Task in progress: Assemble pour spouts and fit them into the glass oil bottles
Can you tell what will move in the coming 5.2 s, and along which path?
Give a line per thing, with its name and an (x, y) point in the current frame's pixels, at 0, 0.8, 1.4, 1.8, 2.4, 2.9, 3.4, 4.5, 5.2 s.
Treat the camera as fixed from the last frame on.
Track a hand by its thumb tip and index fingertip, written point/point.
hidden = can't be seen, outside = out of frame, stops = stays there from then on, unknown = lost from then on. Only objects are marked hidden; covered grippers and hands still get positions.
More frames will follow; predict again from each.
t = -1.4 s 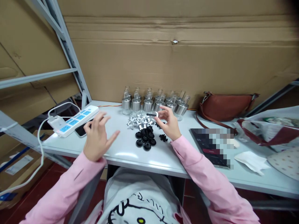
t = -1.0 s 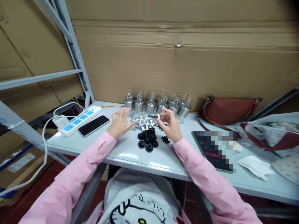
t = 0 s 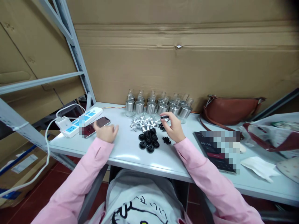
silver pour spout with black tube: (165, 118) (163, 116) (156, 124) (156, 130) (157, 130) (155, 132) (157, 133) (149, 123) (152, 121)
left hand: (118, 124)/(115, 130) (157, 130)/(155, 117) (155, 130)/(157, 124) (160, 132)/(153, 132) (162, 135)/(154, 134) (162, 137)/(154, 135) (163, 136)/(156, 135) (157, 125)/(149, 123) (153, 122)/(154, 121)
right hand: (162, 119)/(160, 116) (161, 118)/(160, 116) (155, 127)/(158, 119) (157, 126)/(160, 125) (162, 126)/(161, 128) (156, 132)/(156, 126) (163, 123)/(158, 128) (172, 126)/(172, 129) (171, 125)/(171, 126)

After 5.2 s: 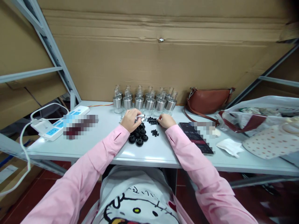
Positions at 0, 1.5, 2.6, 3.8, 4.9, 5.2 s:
left hand: (140, 117)/(141, 116) (146, 120)/(142, 120) (145, 121)/(146, 112) (131, 109)/(129, 116) (138, 110)/(132, 115) (134, 112)/(133, 115)
right hand: (159, 119)/(159, 120) (147, 123)/(149, 125) (146, 115)/(149, 117) (143, 116)/(142, 120) (140, 120)/(145, 121) (139, 119)/(141, 119)

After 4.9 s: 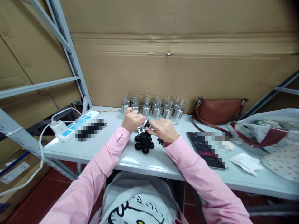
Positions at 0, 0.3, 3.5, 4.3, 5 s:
left hand: (146, 117)/(139, 122) (141, 118)/(140, 122) (129, 115)/(133, 112) (130, 122)/(136, 118) (126, 120)/(128, 119)
right hand: (147, 126)/(152, 128) (146, 126)/(148, 126) (139, 134)/(135, 135) (161, 117)/(160, 111) (154, 126)/(151, 125)

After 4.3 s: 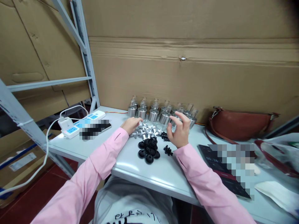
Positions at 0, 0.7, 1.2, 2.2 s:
silver-white pour spout: hidden hidden (140, 122) (159, 133)
left hand: (136, 126)/(142, 123) (132, 124)/(133, 123) (139, 123)/(140, 121) (161, 131)/(159, 134)
right hand: (170, 124)/(170, 117) (161, 133)/(158, 131) (160, 130)/(156, 130) (163, 130)/(161, 125)

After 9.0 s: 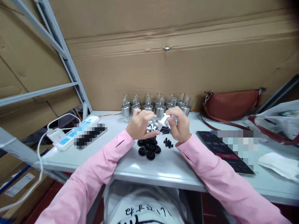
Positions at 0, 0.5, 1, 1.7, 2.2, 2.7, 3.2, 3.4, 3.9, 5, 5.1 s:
silver-white pour spout: (164, 119) (157, 123) (155, 128) (157, 131) (157, 131) (158, 131) (157, 130) (157, 130) (157, 131) (155, 129) (155, 129)
small black plug: hidden hidden hidden hidden (165, 138) (165, 130) (164, 119) (162, 122) hidden (159, 121) (159, 121)
left hand: (160, 135)/(155, 119) (158, 138)/(153, 124) (159, 138)/(151, 130) (160, 139)/(152, 131) (160, 140)/(152, 132) (160, 141)/(153, 133) (160, 140)/(153, 133) (160, 141)/(153, 132) (159, 141)/(153, 133) (157, 137)/(151, 131) (157, 137)/(151, 131)
right hand: (169, 118)/(164, 117) (160, 119)/(157, 119) (158, 122)/(155, 121) (165, 135)/(163, 136) (166, 137)/(164, 139) (158, 126)/(160, 129) (164, 118)/(167, 120) (163, 120)/(163, 120) (161, 121)/(165, 123) (159, 114)/(156, 122) (159, 116)/(156, 124)

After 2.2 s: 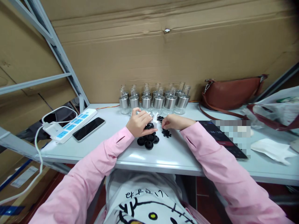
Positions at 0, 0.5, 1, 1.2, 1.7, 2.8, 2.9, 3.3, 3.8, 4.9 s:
silver-white pour spout: (155, 121) (156, 121) (155, 121) (155, 121) (156, 121) (153, 119) (153, 119) (153, 119) (154, 120) (159, 112)
small black plug: (164, 129) (163, 121) (162, 109) (160, 112) hidden (157, 112) (158, 111) (158, 112) (158, 114) hidden
left hand: (158, 130)/(151, 123) (159, 131)/(152, 124) (159, 131)/(151, 123) (159, 131)/(151, 123) (158, 131)/(151, 124) (155, 128)/(150, 122) (155, 127)/(149, 121) (155, 128)/(150, 121) (156, 129)/(152, 122) (147, 122)/(150, 122)
right hand: (164, 128)/(162, 130) (156, 117)/(159, 119) (162, 108)/(165, 110) (162, 110)/(162, 110) (160, 111)/(163, 113) (158, 104)/(154, 113) (157, 106)/(155, 114) (158, 113)/(157, 116) (159, 115)/(154, 114) (160, 110)/(157, 110)

